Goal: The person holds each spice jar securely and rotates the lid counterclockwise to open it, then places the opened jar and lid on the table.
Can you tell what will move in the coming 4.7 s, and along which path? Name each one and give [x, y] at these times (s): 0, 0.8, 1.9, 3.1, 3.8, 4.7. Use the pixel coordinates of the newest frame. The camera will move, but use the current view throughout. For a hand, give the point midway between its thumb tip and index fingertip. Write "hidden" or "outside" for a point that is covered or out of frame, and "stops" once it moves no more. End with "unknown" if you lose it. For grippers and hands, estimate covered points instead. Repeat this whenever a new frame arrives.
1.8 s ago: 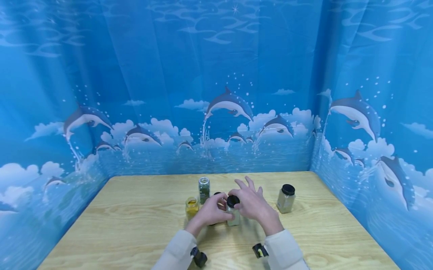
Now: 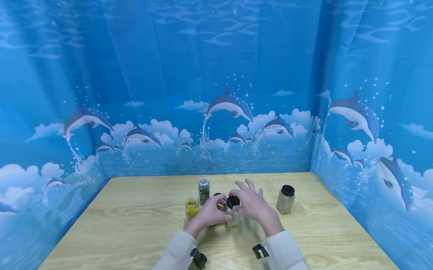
glass jar of pale green-white spice: [233, 217] [233, 216] [233, 217] [233, 216] [233, 215] [231, 207]
black lid of the pale spice jar: [233, 202] [233, 201] [233, 201] [233, 201] [234, 197] [247, 190]
right hand: [231, 203] [231, 203] [229, 200] [230, 202] [231, 200] [241, 190]

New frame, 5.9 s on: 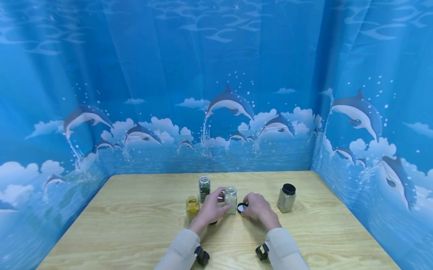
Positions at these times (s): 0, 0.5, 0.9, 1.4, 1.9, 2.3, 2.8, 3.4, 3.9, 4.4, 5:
glass jar of beige spice: [286, 200] [286, 200] [286, 200] [286, 200] [286, 200] [286, 200] [287, 200] [288, 200] [282, 207] [272, 212] [266, 217]
black lid of the beige spice jar: [289, 189] [289, 189] [289, 189] [289, 189] [289, 189] [289, 189] [289, 188] [289, 189] [282, 195] [272, 200] [267, 204]
left hand: [229, 197] [230, 196] [231, 187] [256, 186] [274, 194] [278, 196] [283, 197] [285, 197] [278, 204] [269, 209] [264, 213]
right hand: [242, 209] [241, 203] [251, 188] [277, 182] [288, 184] [289, 186] [291, 186] [290, 186] [284, 187] [275, 190] [266, 195]

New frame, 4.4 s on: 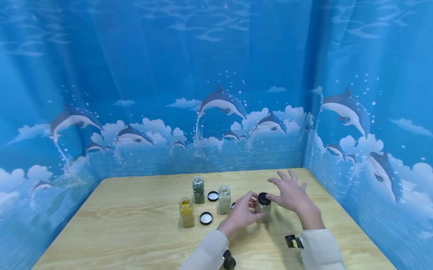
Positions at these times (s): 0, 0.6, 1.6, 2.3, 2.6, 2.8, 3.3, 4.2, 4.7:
glass jar of beige spice: [264, 211] [257, 216] [248, 220] stops
black lid of the beige spice jar: [265, 199] [259, 203] [249, 206] stops
left hand: [263, 207] [257, 212] [249, 215] [249, 216] [250, 216] [250, 216] [250, 217] stops
right hand: [267, 188] [259, 194] [248, 208] [246, 209] stops

